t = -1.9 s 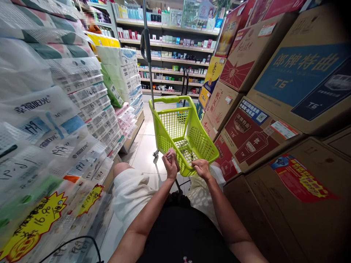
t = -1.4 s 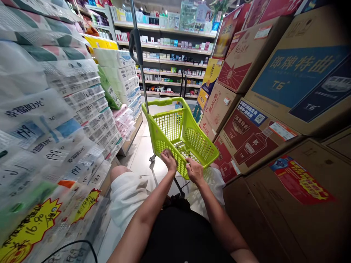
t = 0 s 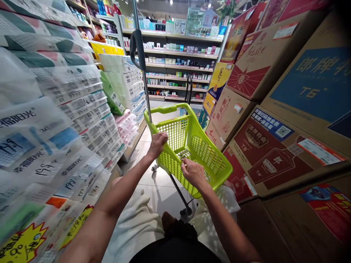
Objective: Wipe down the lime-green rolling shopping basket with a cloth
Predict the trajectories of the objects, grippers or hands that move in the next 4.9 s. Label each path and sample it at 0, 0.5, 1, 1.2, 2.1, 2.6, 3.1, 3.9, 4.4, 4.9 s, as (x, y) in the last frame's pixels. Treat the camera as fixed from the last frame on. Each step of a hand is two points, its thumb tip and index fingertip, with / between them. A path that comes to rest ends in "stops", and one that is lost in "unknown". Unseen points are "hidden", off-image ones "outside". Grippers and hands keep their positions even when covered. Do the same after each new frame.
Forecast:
pink cloth: (163, 137) (151, 124) (154, 132) (156, 136) (158, 148) (159, 154) (157, 146) (158, 153) (158, 161) (160, 152)
left hand: (167, 142)/(170, 142) (154, 125)/(152, 123) unknown
right hand: (183, 164)/(181, 162) (181, 165)/(177, 161) (181, 165)/(177, 162) (181, 166)/(178, 161) (184, 166)/(184, 166) (186, 164)/(187, 162) (178, 157)/(177, 152) (173, 161)/(172, 155) (175, 158)/(175, 150) (183, 154)/(182, 149)

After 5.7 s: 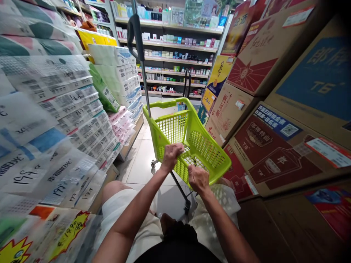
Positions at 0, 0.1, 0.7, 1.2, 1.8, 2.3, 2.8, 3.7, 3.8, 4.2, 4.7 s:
lime-green rolling shopping basket: (184, 141) (182, 138) (183, 143) (181, 145) (185, 146) (191, 149) (190, 152) (193, 151) (192, 149) stops
pink cloth: (179, 148) (167, 136) (165, 137) (145, 140) (164, 167) (171, 176) (137, 162) (161, 144) (162, 145) (168, 155) (183, 152)
left hand: (175, 148)/(180, 146) (168, 141)/(172, 137) (166, 138)/(169, 135) (148, 143)/(147, 139) (158, 164)/(154, 163) (166, 167)/(165, 166) (132, 159)/(133, 156) (166, 144)/(160, 144) (168, 146)/(163, 146) (177, 150)/(172, 148) (193, 137)/(195, 130)
right hand: (188, 165)/(189, 172) (190, 164)/(191, 170) (202, 152)/(200, 157) (191, 150)/(190, 154) (198, 151)/(198, 155) (190, 155)/(187, 150) (184, 160)/(178, 154) (188, 153)/(181, 153) (189, 152)/(182, 153) (192, 154)/(188, 147) (190, 167)/(190, 153)

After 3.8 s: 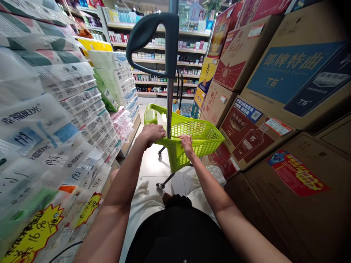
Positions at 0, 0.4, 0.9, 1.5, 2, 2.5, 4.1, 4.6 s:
pink cloth: (160, 134) (165, 141) (176, 135) (157, 161) (163, 148) hidden hidden (147, 138)
left hand: (165, 134)/(161, 135) (172, 135)/(168, 135) (182, 123)/(184, 118) (163, 144)/(166, 141) (165, 141)/(168, 135) unknown
right hand: (182, 138)/(177, 140) (185, 140)/(181, 135) (184, 150)/(183, 139) (186, 151)/(185, 142) (193, 154)/(195, 143) (183, 153)/(178, 151) (208, 153)/(199, 153) (209, 154)/(201, 155)

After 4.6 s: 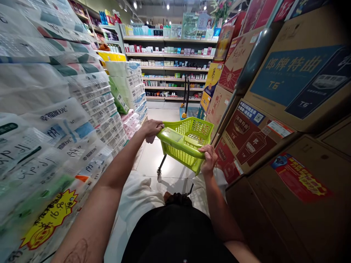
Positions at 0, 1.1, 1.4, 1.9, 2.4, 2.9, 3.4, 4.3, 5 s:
lime-green rolling shopping basket: (184, 142) (179, 139) (176, 139) (175, 136) (177, 135) (178, 131) (177, 124) (170, 123) (174, 128)
pink cloth: (151, 137) (151, 139) (150, 138) (160, 134) (180, 133) hidden hidden (177, 122) (178, 123)
left hand: (161, 128)/(163, 129) (158, 127)/(157, 127) (159, 128)/(157, 130) (169, 121)/(168, 123) (188, 128)/(185, 131) (187, 126)/(183, 130) (185, 123)/(181, 126) (183, 121)/(182, 123) (185, 117)/(183, 119)
right hand: (206, 153)/(199, 154) (204, 143)/(199, 147) (204, 141)/(199, 145) (198, 137)/(195, 142) (199, 138)/(195, 143) (196, 137)/(192, 140) (192, 137)/(188, 137) (194, 133)/(190, 135) (196, 127)/(193, 130)

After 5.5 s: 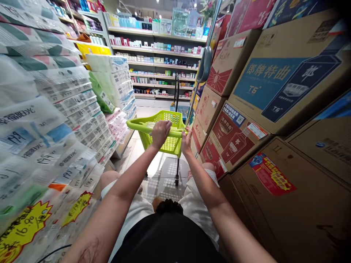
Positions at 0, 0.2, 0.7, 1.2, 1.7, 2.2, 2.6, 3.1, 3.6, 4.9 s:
lime-green rolling shopping basket: (160, 132) (161, 132) (162, 133) (163, 133) (162, 134) (164, 134) (164, 134) (163, 137) (165, 137) (167, 137)
pink cloth: (165, 126) (169, 132) (170, 131) (156, 147) (157, 142) (152, 127) (154, 134) (154, 132) (163, 134) (147, 136)
left hand: (171, 126)/(170, 127) (172, 134)/(172, 135) (172, 137)/(173, 132) (145, 135)/(145, 139) (156, 138)/(152, 137) (154, 120)/(147, 115) (160, 132)/(158, 125) (158, 125)/(155, 125) (171, 130)/(168, 132) (148, 127)/(146, 128)
right hand: (184, 132)/(185, 129) (184, 132)/(184, 132) (187, 135)/(184, 136) (188, 137)/(184, 138) (188, 138)/(185, 139) (188, 138)/(184, 139) (188, 138)/(184, 139) (189, 139)/(186, 140) (194, 140)/(190, 140) (193, 139)/(190, 135)

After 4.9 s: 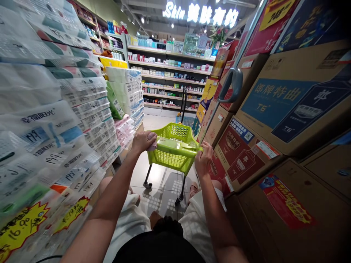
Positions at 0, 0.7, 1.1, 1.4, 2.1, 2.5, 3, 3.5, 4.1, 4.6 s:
pink cloth: (152, 144) (160, 146) (167, 150) (162, 152) (165, 151) (165, 150) (151, 158) (161, 160) (164, 158) (172, 159)
left hand: (155, 136)/(152, 136) (161, 139)/(157, 141) (167, 142)/(160, 144) (169, 143)/(161, 149) (168, 142)/(159, 146) (167, 143)/(159, 147) (155, 154)/(150, 153) (170, 151)/(163, 154) (166, 151)/(164, 153) (180, 165)/(167, 161)
right hand: (199, 151)/(196, 148) (184, 140)/(186, 146) (191, 140)/(191, 145) (192, 140)/(193, 146) (192, 140)/(192, 145) (193, 141)/(192, 146) (192, 143)/(193, 147) (199, 143)/(197, 146) (204, 143)/(198, 144) (192, 147)/(187, 145)

